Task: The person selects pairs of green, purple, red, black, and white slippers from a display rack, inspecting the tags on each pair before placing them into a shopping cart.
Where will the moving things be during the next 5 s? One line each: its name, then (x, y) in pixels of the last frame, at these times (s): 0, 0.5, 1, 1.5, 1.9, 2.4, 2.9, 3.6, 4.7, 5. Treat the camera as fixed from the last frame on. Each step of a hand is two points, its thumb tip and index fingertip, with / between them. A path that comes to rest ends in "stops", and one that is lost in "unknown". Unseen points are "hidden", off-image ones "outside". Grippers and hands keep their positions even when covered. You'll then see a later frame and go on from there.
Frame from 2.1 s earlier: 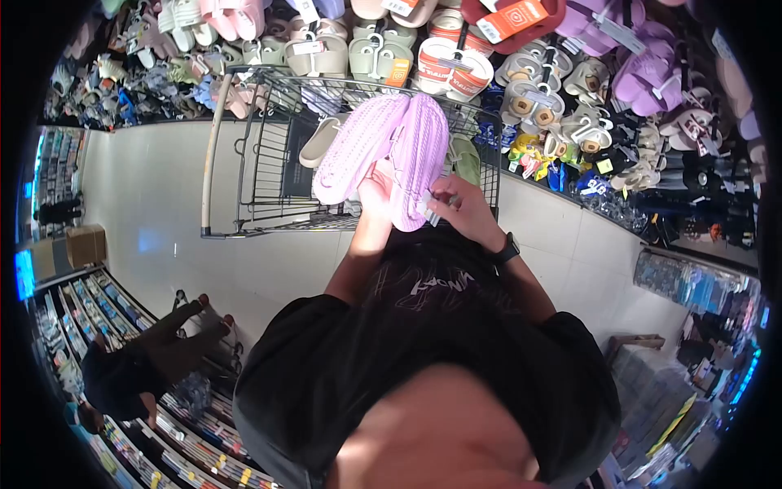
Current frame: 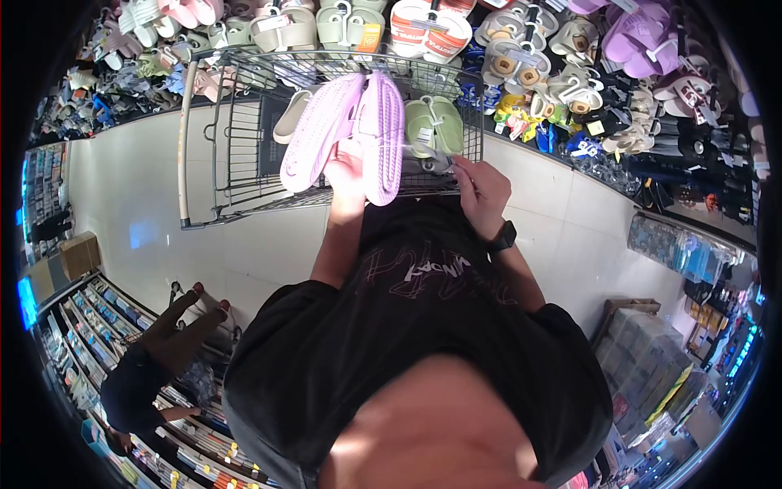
pair of purple slippers: (347, 134) (362, 128) (387, 140) (263, 133) stops
wire shopping cart: (332, 141) (332, 141) (332, 141) (332, 141) (330, 124) (330, 123) (321, 121) (273, 130) (233, 136) (223, 138)
left hand: (326, 134)/(348, 113) (390, 145)/(379, 146) (414, 140)/(401, 134) (422, 175)/(412, 169) (426, 191)/(413, 193) (422, 202)/(404, 202) (408, 205)/(393, 205) (335, 212)/(323, 209) (335, 167)/(311, 169) (403, 76)/(382, 59)
right hand: (462, 170)/(458, 159) (497, 166)/(494, 165) (531, 231)/(529, 235) (532, 218)/(528, 222) (549, 177)/(544, 177) (533, 196)/(529, 196) (499, 205)/(495, 204) (475, 204)/(472, 203) (506, 137)/(503, 136) (548, 17)/(547, 11)

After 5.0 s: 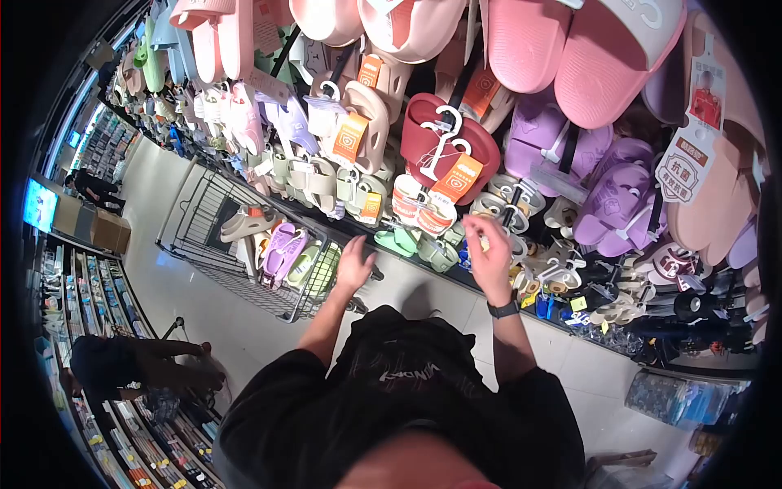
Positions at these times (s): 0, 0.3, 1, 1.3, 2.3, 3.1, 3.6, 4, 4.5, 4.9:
pair of red slippers: (447, 147) (441, 141) (427, 146) (431, 148) (371, 246) (279, 309) (185, 259) (179, 270) (200, 337) (202, 338)
left hand: (372, 257)/(360, 238) (429, 191)/(419, 168) (418, 178)/(418, 163) (416, 176)/(416, 168) (381, 250)/(375, 235) (306, 304)/(307, 295) (220, 257)/(219, 249) (223, 266)/(222, 258) (248, 324)/(248, 317) (252, 322)/(251, 316)
right hand: (471, 230)/(471, 223) (470, 124)/(473, 117) (474, 129)/(470, 133) (490, 140)/(483, 139) (378, 301)/(389, 292) (363, 332)/(371, 328) (239, 295)/(238, 297) (231, 306)/(232, 308) (290, 347)/(287, 349) (232, 337)/(232, 335)

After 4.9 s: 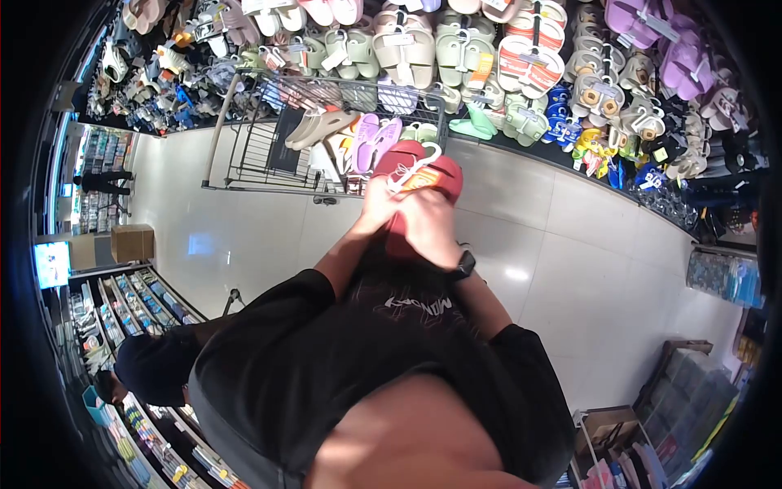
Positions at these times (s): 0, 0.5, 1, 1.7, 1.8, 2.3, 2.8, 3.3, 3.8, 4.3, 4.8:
pair of red slippers: (415, 183) (342, 141) (354, 114) (346, 112) stops
wire shopping cart: (324, 137) (329, 141) (334, 152) (337, 153) (335, 150) (325, 141) (312, 139) (296, 137) (278, 136) (257, 140) (243, 142)
left hand: (412, 192)/(403, 189) (364, 152)/(357, 153) (405, 159)/(405, 150) (360, 187)/(360, 186) (357, 186)/(357, 185) (338, 185)/(335, 187) (385, 188)/(370, 191) (380, 181)/(368, 183) (352, 175)/(345, 181) (319, 177)/(314, 184) (287, 187)/(286, 189)
right hand: (411, 205)/(411, 201) (415, 201)/(425, 183) (397, 212)/(408, 196) (421, 182)/(442, 173) (416, 180)/(438, 174) (400, 178)/(410, 176) (491, 218)/(490, 224) (482, 219)/(482, 223) (462, 194)/(465, 198) (433, 187)/(439, 193) (403, 148)/(408, 151)

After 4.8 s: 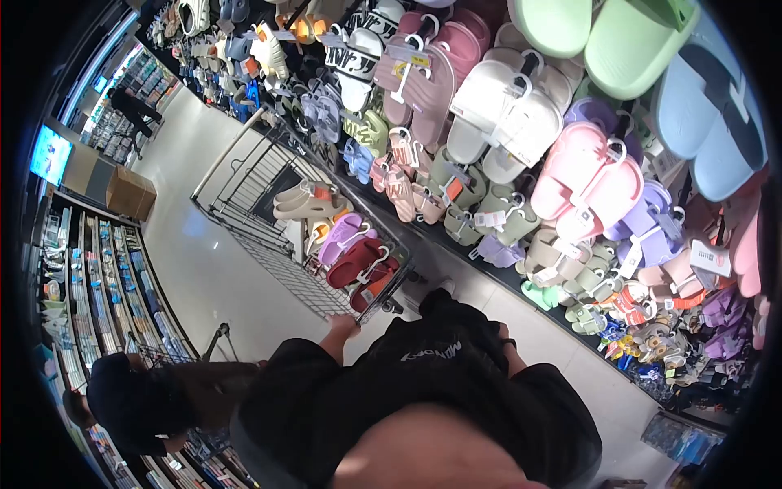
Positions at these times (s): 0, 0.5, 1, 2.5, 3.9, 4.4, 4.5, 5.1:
pair of white slippers with black lettering: (356, 64) (356, 64) (356, 64) (335, 63) (301, 112) (290, 124) (286, 128) (231, 204)
wire shopping cart: (305, 220) (288, 201) (281, 180) (263, 160) (263, 167) stops
left hand: (355, 327)/(349, 323) (327, 292)/(320, 286) (347, 223)/(341, 228) (318, 169)/(316, 165) (331, 136)/(333, 126) (328, 157)/(332, 145) (327, 160)/(330, 148) (290, 224)/(296, 208)
right hand: (485, 325)/(486, 325) (477, 307)/(476, 309) (473, 296)/(474, 299) (331, 30)/(339, 29) (326, 143)/(327, 128) (324, 161)/(316, 150) (320, 170)/(312, 158) (280, 249)/(279, 242)

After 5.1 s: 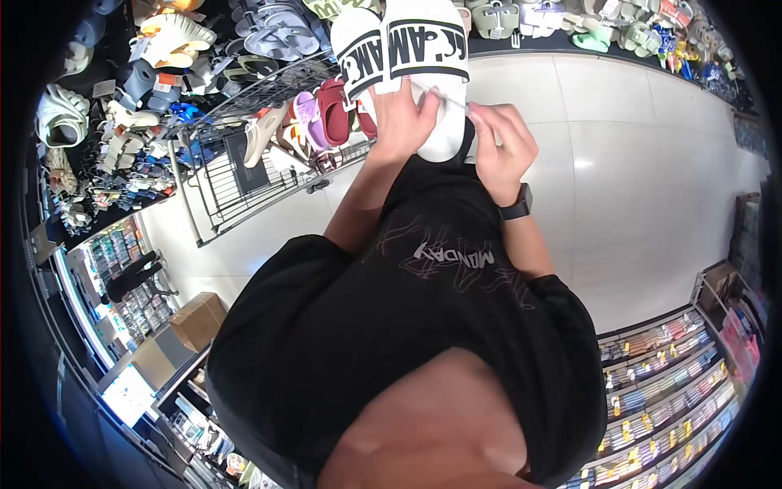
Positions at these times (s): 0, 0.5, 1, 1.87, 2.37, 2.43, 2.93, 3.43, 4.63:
pair of white slippers with black lettering: (407, 67) (379, 89) (273, 130) (308, 120) (191, 200) stops
wire shopping cart: (271, 144) (271, 144) (271, 144) (271, 144) (266, 137) (267, 137) (249, 146) (234, 163) (199, 185)
left hand: (434, 91)/(422, 66) (407, 123)/(393, 102) (295, 142)/(286, 138) (314, 136)/(314, 126) (304, 179)/(303, 180) (303, 181)/(300, 181) (285, 187)/(272, 190) (254, 199)/(242, 202) (254, 177)/(257, 186)
right hand: (479, 114)/(476, 101) (410, 174)/(406, 146) (415, 151)/(413, 143) (392, 182)/(401, 174) (371, 135)/(381, 117) (370, 136)/(376, 117) (342, 139)/(354, 115) (460, 165)/(462, 167) (369, 130)/(374, 132)

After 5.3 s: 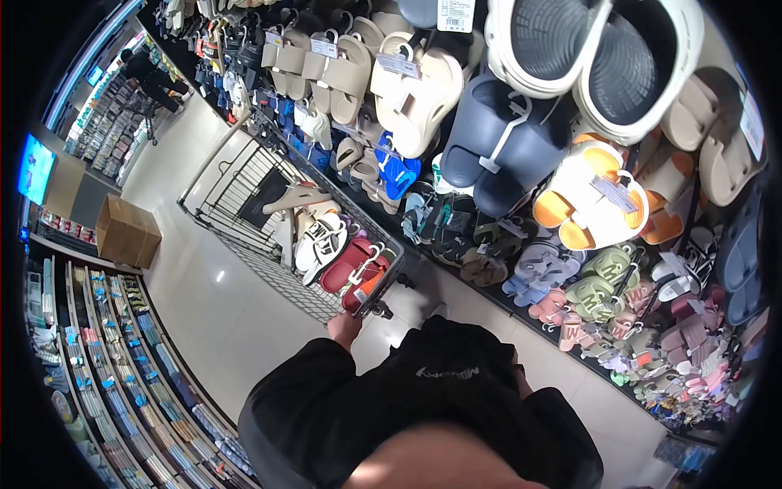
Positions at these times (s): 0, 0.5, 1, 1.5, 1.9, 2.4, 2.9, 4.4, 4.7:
wire shopping cart: (293, 220) (273, 209) (245, 188) (224, 178) (219, 170) (217, 159) (214, 153) (186, 128) (186, 128)
left hand: (361, 315)/(350, 321) (328, 298)/(318, 298) (285, 267)/(278, 268) (261, 251)/(246, 233) (251, 240)/(237, 222) (240, 226)/(231, 214) (227, 211)/(225, 208) (235, 54)/(234, 56) (233, 48)/(233, 51)
right hand: (499, 348)/(498, 351) (491, 354)/(490, 358) (441, 342)/(442, 345) (389, 319)/(395, 322) (365, 294)/(374, 302) (338, 241)/(342, 244) (339, 249)/(341, 253) (246, 37)/(249, 31) (248, 32)/(251, 28)

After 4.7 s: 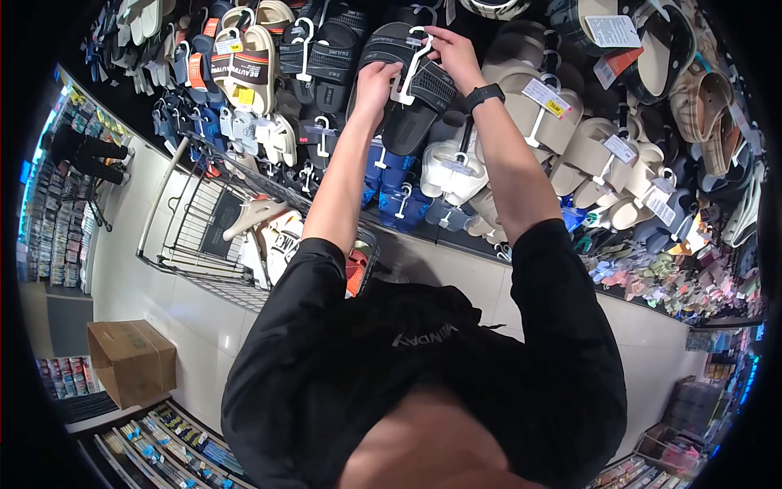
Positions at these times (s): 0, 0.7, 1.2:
pair of black slippers: (407, 83) (401, 88) (426, 154)
left hand: (400, 64)/(401, 71) (401, 74)/(404, 77) (424, 178)/(425, 154)
right hand: (432, 39)/(424, 30) (444, 55)/(432, 48) (488, 124)/(473, 114)

